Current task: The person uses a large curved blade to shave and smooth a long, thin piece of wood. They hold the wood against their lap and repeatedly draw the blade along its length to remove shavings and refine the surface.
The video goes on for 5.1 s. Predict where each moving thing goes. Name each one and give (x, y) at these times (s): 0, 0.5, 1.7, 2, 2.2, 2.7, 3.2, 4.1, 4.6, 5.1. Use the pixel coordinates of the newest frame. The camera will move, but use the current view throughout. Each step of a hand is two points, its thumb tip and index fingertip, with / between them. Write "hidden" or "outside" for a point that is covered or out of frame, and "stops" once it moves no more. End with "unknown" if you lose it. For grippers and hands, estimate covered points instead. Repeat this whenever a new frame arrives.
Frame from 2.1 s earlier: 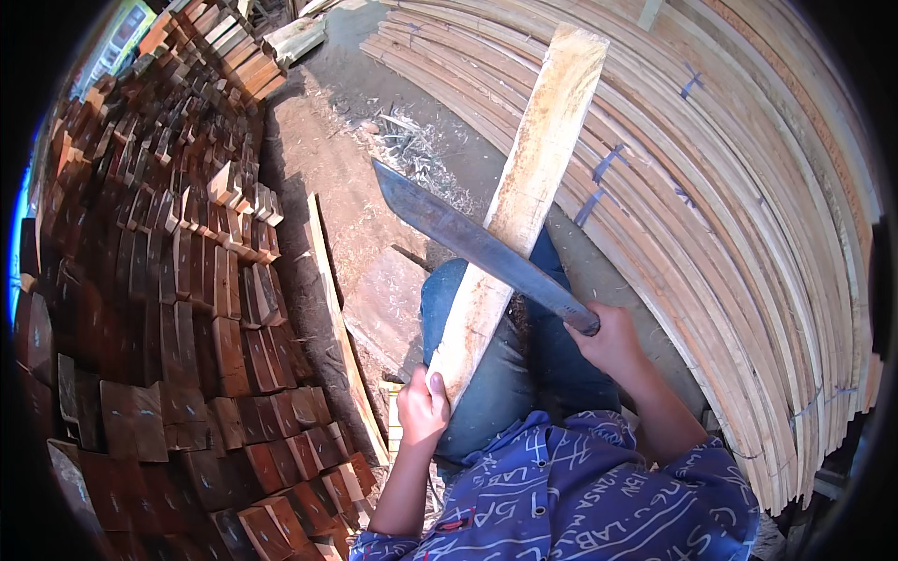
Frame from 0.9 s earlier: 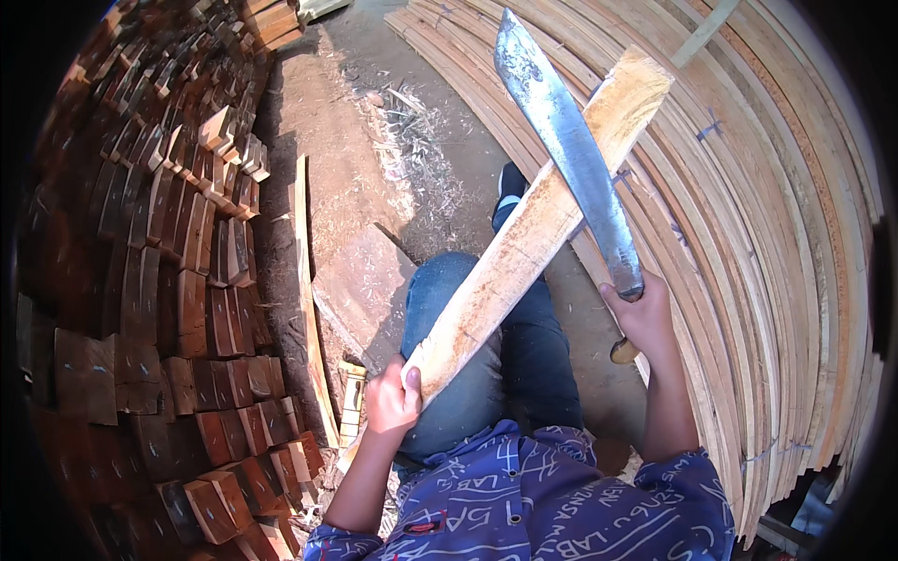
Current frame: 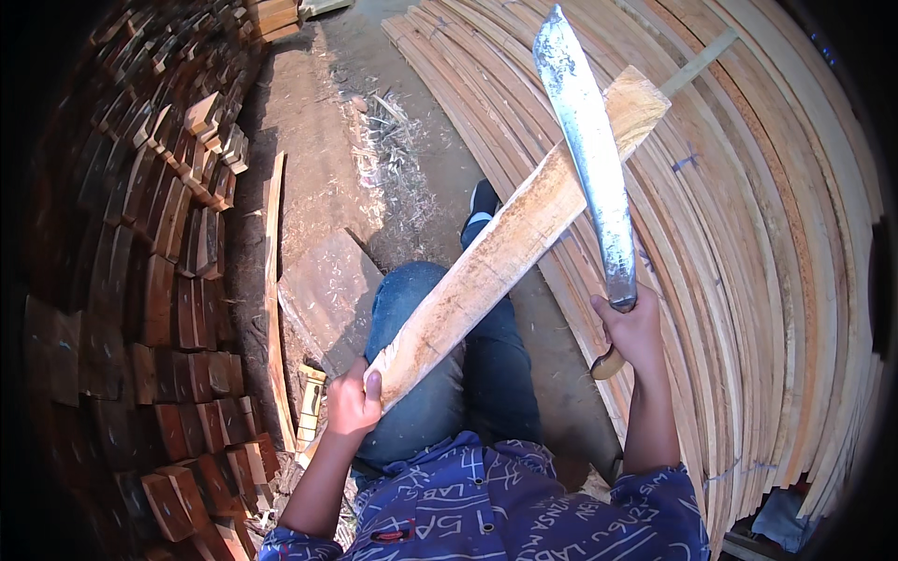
large curved machete with wooden handle: (599, 171) (617, 172) (558, 208) (534, 202) (594, 189) (470, 264) (392, 353) (436, 318) (441, 321) (408, 326)
long pale wooden plank: (485, 269) (480, 275) (475, 286) (475, 278) (475, 285) (468, 284) (459, 294) (455, 299) (467, 302) (474, 306)
left hand: (379, 370)/(368, 374) (379, 370)/(368, 373) (381, 369)/(369, 375) (378, 368)/(369, 372) (380, 367)/(370, 373) (376, 366)/(368, 373) (381, 368)/(371, 374) (386, 429)/(370, 405) (393, 426)/(391, 412) (395, 428)/(387, 423)
right hand: (591, 304)/(600, 307) (589, 306)/(597, 312) (567, 323)/(581, 329) (569, 323)/(582, 329) (563, 315)/(575, 321) (551, 344)/(561, 344) (494, 392)/(500, 382) (497, 400)/(503, 387) (520, 391)/(532, 379) (526, 351)/(538, 346)

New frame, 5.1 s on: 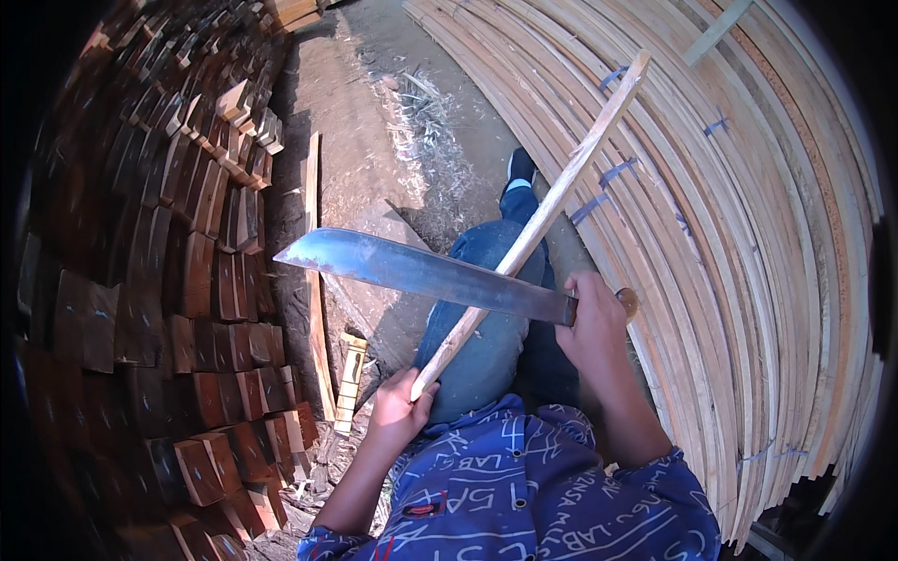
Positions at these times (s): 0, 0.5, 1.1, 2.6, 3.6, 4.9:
large curved machete with wooden handle: (446, 279) (453, 294) (473, 287) (461, 262) (433, 290) (527, 141)
long pale wooden plank: (512, 262) (509, 258) (507, 252) (497, 240) (494, 231) (508, 236)
left hand: (433, 387)/(426, 382) (429, 390)/(427, 378) (427, 387)/(425, 375) (423, 383)/(419, 367) stops
right hand: (564, 303)/(575, 297) (563, 294)/(571, 285) (591, 275)/(600, 264) (578, 258)/(586, 242) (555, 283)/(555, 264) (635, 214)/(647, 209)

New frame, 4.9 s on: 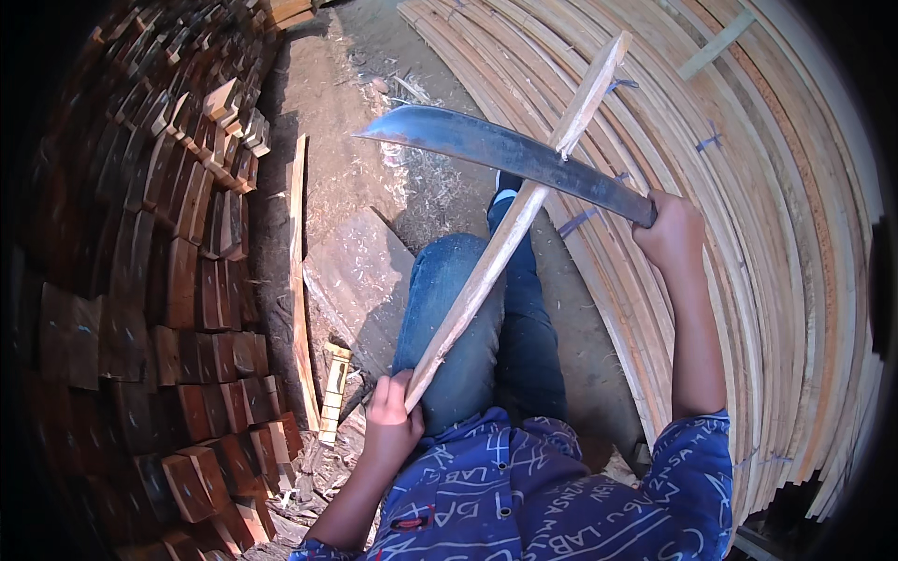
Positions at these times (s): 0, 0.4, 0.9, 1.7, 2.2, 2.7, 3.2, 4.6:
large curved machete with wooden handle: (522, 157) (506, 168) (549, 145) (451, 262) (529, 261) (584, 202) (570, 182) (555, 277)
long pale wooden plank: (498, 252) (497, 239) (510, 253) (517, 267) (495, 276) (506, 283) (515, 243) (513, 309)
left hand: (411, 401)/(409, 379) (406, 397)/(408, 373) (412, 393)/(413, 357) (427, 388)/(406, 355) (422, 373)/(403, 345) (415, 364)/(400, 339) (401, 306)/(395, 276) (442, 355)/(417, 348)
right hand: (628, 235)/(640, 230) (615, 265)/(623, 255) (656, 228)/(665, 226) (545, 330)/(555, 332) (507, 379)/(524, 383) (555, 330)/(567, 338) (592, 296)/(595, 295) (541, 382)/(550, 387)

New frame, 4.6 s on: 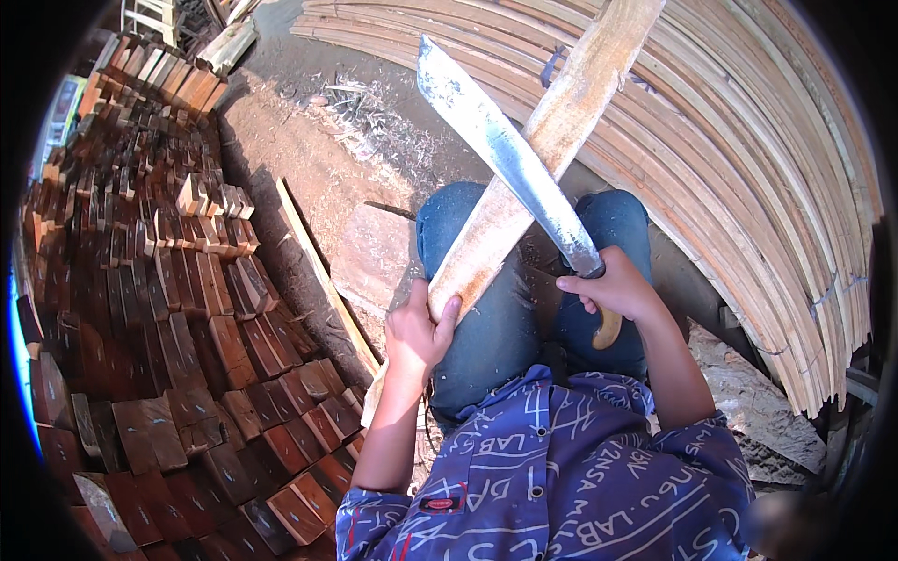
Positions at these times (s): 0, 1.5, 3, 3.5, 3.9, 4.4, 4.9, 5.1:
large curved machete with wooden handle: (522, 171) (536, 129) (528, 130) (503, 174) (539, 107) (493, 131) (451, 190) (520, 79)
long pale wooden plank: (498, 222) (496, 185) (485, 188) (472, 191) (465, 185) (411, 198) (433, 200) (432, 191)
left hand: (450, 296)/(428, 300) (434, 314)/(409, 313) (433, 315)/(407, 316) (426, 313)/(403, 314) (423, 322)/(399, 324) (404, 332)/(386, 338) (411, 330)/(388, 334) (412, 329)/(391, 334)
right hand: (561, 280)/(575, 280) (601, 228)/(611, 218) (591, 242)/(596, 226) (572, 293)/(580, 277) (576, 234)/(585, 227) (554, 256)/(562, 243) (538, 284)/(542, 264) (553, 220)/(564, 212)

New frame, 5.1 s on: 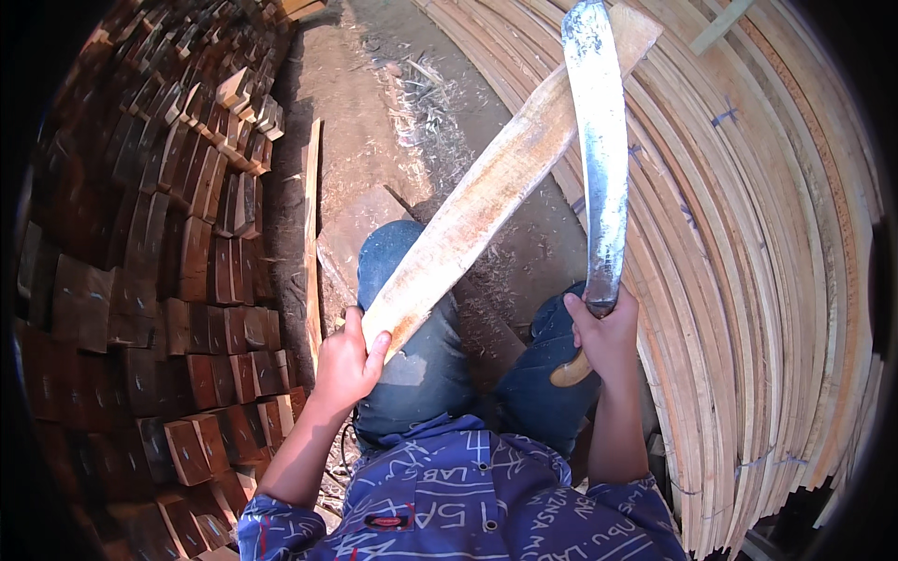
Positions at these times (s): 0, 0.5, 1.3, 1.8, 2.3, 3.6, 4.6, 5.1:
large curved machete with wooden handle: (605, 165) (561, 178) (553, 181) (563, 200) (550, 193) (461, 177) (491, 173) (498, 175)
long pale wooden plank: (470, 217) (482, 239) (486, 232) (491, 236) (491, 234) (466, 213) (448, 203) (474, 204)
left hand: (386, 334)/(362, 327) (385, 333)/(362, 327) (389, 330)/(366, 323) (393, 331)/(366, 321) (417, 337)/(380, 321) (390, 339)/(379, 338) (423, 314)/(423, 310) (428, 312)/(415, 307)
right hand: (564, 302)/(576, 299) (553, 313)/(566, 311) (558, 318)/(571, 317) (539, 350)/(555, 345) (568, 317)/(579, 312) (562, 294)/(576, 268) (574, 295)/(584, 278) (573, 297)/(583, 284)

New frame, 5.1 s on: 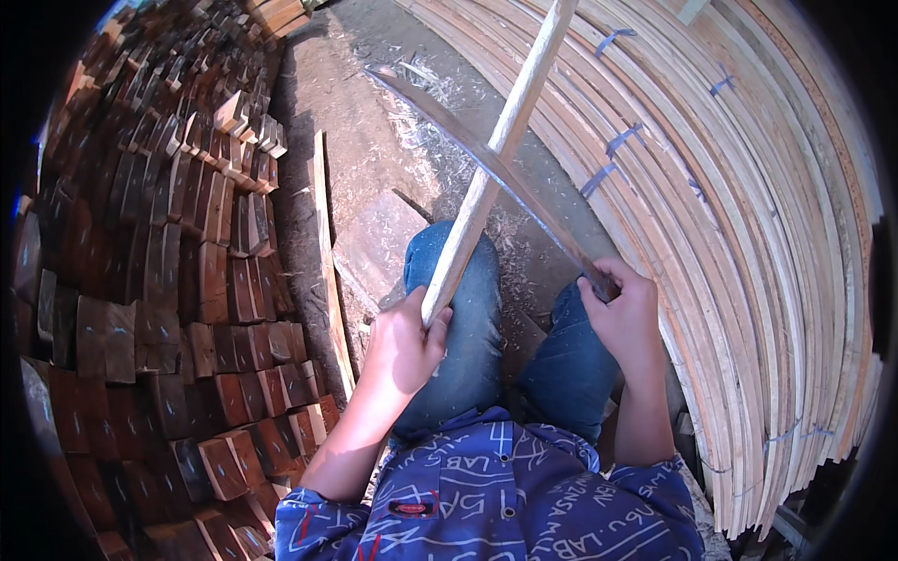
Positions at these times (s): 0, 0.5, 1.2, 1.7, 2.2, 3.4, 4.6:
large curved machete with wooden handle: (498, 171) (433, 246) (423, 261) (590, 93) (451, 240) (483, 222) (474, 238)
long pale wooden plank: (477, 203) (495, 218) (503, 221) (511, 223) (509, 206) (522, 221) (518, 218)
left hand: (443, 313)/(430, 310) (427, 343)/(420, 325) (438, 354)/(420, 345) (438, 363)/(420, 337) (432, 365)/(417, 341) (444, 363)/(427, 332) (437, 364)/(420, 334)
right hand: (584, 285)/(593, 271) (556, 304)/(562, 283) (547, 305)/(558, 292) (658, 207)/(670, 203) (576, 238)/(590, 230) (617, 259)/(626, 245) (607, 257)/(611, 241)

